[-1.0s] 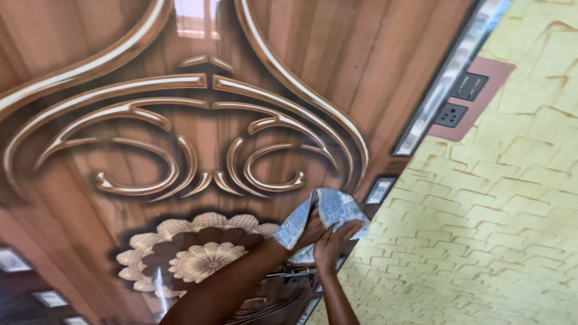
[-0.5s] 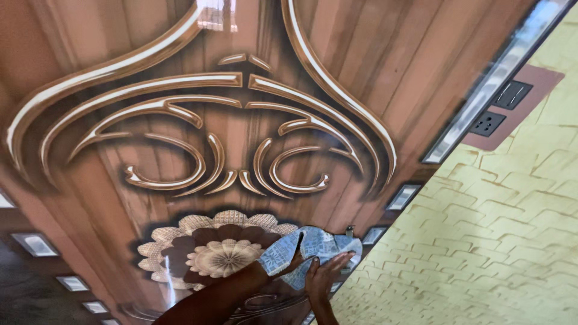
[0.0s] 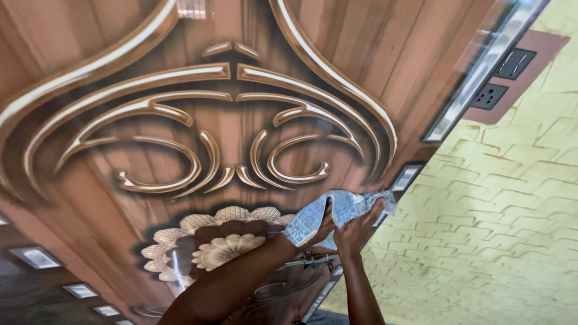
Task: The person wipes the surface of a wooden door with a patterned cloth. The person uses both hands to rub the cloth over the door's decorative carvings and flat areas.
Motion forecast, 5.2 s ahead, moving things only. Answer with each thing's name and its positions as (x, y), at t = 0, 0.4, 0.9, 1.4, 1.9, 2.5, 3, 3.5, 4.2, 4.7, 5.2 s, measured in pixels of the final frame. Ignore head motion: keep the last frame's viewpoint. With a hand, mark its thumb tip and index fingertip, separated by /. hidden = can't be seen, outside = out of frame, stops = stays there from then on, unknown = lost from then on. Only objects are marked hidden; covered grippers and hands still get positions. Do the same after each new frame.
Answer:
blue patterned cloth: (336, 212) (327, 222) (330, 213) (322, 227) (318, 249) (318, 239) (306, 203) (240, 219) (291, 191) (269, 142) (179, 125)
left hand: (335, 225)/(342, 211) (326, 236)/(332, 220) (333, 233)/(338, 212) (322, 227)/(334, 212) (316, 246)/(326, 230) (314, 247)/(302, 222) (300, 208)/(295, 183) (238, 210)/(211, 190) (292, 192)/(287, 169) (258, 137)/(238, 104) (150, 115)/(78, 78)
right hand: (349, 221)/(374, 207) (331, 232)/(354, 224) (339, 221)/(357, 209) (332, 233)/(353, 223) (327, 247)/(347, 236) (336, 226)/(348, 221) (319, 207)/(338, 192) (251, 205)/(251, 184) (309, 189)/(318, 169) (306, 134)/(339, 108) (215, 107)/(224, 63)

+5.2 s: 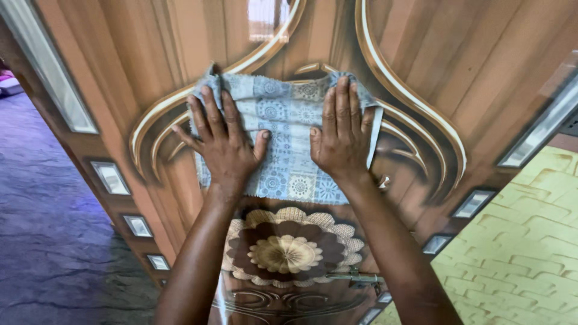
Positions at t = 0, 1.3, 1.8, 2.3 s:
blue patterned cloth: (287, 135) (388, 119) (335, 83) (316, 70)
left hand: (266, 125)/(224, 90) (385, 109)/(405, 73) (317, 77)/(306, 34) (309, 69)/(267, 20)
right hand: (318, 124)/(337, 88) (424, 100)/(462, 71) (364, 67)/(395, 28) (343, 48)/outside

